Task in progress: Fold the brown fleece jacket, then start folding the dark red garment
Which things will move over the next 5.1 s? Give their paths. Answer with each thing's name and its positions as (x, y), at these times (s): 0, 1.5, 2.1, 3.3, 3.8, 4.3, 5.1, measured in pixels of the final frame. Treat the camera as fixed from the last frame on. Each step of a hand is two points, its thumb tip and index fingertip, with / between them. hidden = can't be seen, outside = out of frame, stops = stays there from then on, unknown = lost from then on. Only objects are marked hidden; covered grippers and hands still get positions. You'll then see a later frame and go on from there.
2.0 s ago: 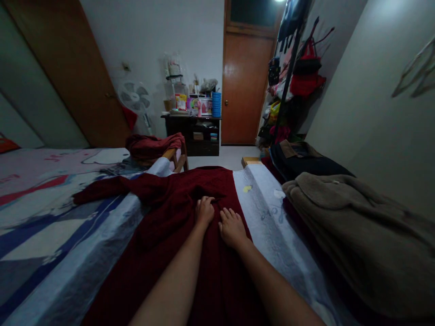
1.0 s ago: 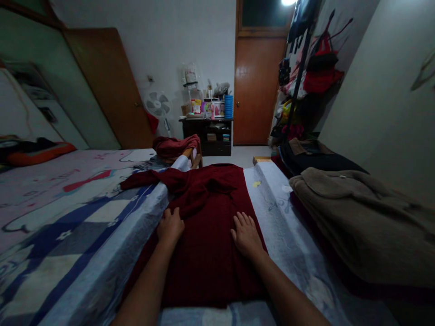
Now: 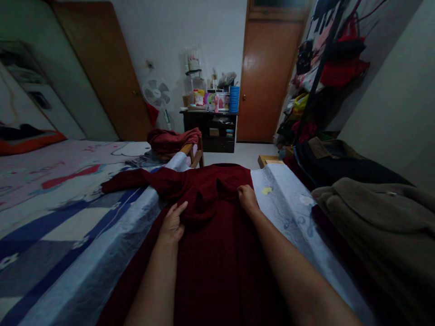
dark red sweater: (204, 235) (198, 235) (199, 236) (199, 229) (201, 224) (201, 213) (202, 241)
right hand: (241, 192)/(237, 192) (237, 197)/(231, 190) (218, 204)/(221, 196) (222, 188)/(215, 183) (240, 177)/(236, 172) unknown

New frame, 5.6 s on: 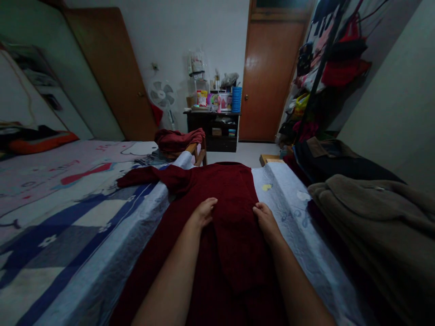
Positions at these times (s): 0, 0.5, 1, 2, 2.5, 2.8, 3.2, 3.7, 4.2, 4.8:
dark red sweater: (207, 235) (208, 236) (208, 233) (207, 236) (207, 232) (208, 234) (207, 233) (210, 234) (210, 227) (210, 219)
left hand: (219, 201)/(221, 202) (224, 201)/(225, 193) (222, 195)/(227, 192) (225, 213)/(226, 204) (224, 217)/(226, 208) (233, 223)/(233, 210) (254, 251)/(252, 231) (250, 243)/(250, 231) (224, 196)/(223, 194) (223, 198)/(225, 197)
right hand: (254, 207)/(254, 207) (259, 219)/(256, 216) (258, 237)/(253, 216) (263, 258)/(265, 235) unknown

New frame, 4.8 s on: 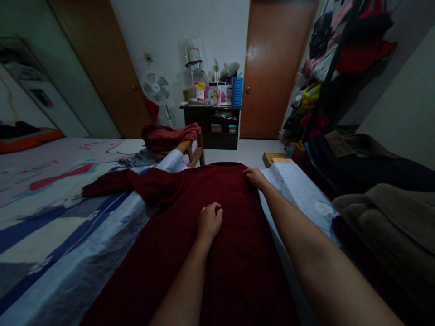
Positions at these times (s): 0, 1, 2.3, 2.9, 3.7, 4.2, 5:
left hand: (219, 210)/(222, 208) (248, 228)/(239, 207) (249, 229)/(240, 207) (248, 226)/(240, 206) (245, 223)/(240, 205) (246, 222)/(240, 205) (223, 210)/(225, 200)
right hand: (248, 176)/(241, 174) (234, 190)/(238, 181) (250, 175)/(249, 172) (255, 173)/(254, 172) (254, 173)/(252, 171) (251, 175)/(248, 171) (242, 188)/(244, 180)

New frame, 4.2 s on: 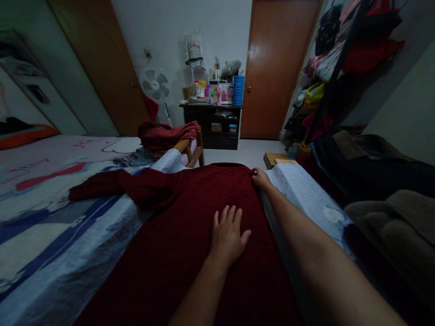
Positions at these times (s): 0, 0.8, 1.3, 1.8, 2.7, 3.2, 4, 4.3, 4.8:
dark red sweater: (199, 238) (195, 250) (196, 249) (197, 242) (200, 240) stops
left hand: (248, 229)/(241, 210) (224, 215)/(225, 204) (247, 233)/(236, 210) (247, 232)/(234, 209) (242, 225)/(233, 207) stops
right hand: (253, 176)/(250, 172) (244, 191)/(246, 182) (240, 197)/(246, 186) (234, 194)/(237, 183) (235, 196)/(236, 195) (239, 190)/(241, 182) (239, 192)/(238, 186) (238, 189)/(242, 179) (229, 198)/(231, 185)

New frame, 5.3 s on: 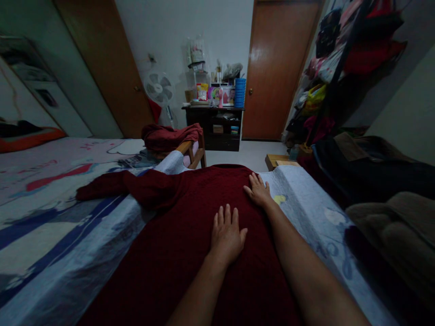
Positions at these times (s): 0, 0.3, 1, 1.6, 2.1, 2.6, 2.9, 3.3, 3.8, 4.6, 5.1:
dark red sweater: (202, 239) (202, 239) (199, 245) (198, 247) (196, 257) (196, 272) (195, 278) (196, 278) (193, 283) (191, 304) (190, 312)
left hand: (245, 229)/(236, 209) (245, 229)/(247, 212) (253, 235)/(247, 213) (253, 238)/(245, 212) (254, 238)/(248, 214) (253, 238)/(247, 214) (265, 271)/(265, 245) (272, 319)/(276, 280) (273, 320)/(276, 281) outside outside
right hand: (244, 186)/(249, 176) (244, 188)/(250, 178) (253, 181)/(253, 174) (247, 196)/(252, 186) (252, 217)/(255, 203) (262, 258)/(262, 235) (275, 284)/(272, 254) (275, 310)/(272, 270) outside/(280, 307) outside outside

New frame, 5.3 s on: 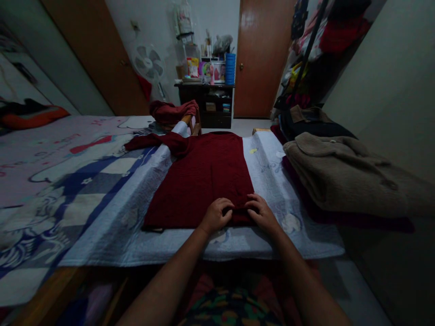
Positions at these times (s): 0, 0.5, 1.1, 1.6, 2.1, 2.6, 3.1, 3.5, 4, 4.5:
left hand: (231, 211)/(235, 209) (229, 226)/(241, 219) (231, 221)/(239, 217) (235, 219)/(244, 216) (235, 225)/(239, 221) (237, 217)/(236, 203) (238, 218)/(236, 204) (232, 205)/(228, 192) (232, 207)/(228, 193) (205, 189)/(202, 180)
right hand: (250, 210)/(244, 207) (254, 218)/(248, 208) (260, 222)/(258, 215) (259, 223)/(254, 218) (260, 225)/(252, 222) (244, 208)/(237, 197) (243, 213)/(242, 200) (237, 196)/(234, 186) (235, 201)/(239, 187) (226, 188)/(227, 177)

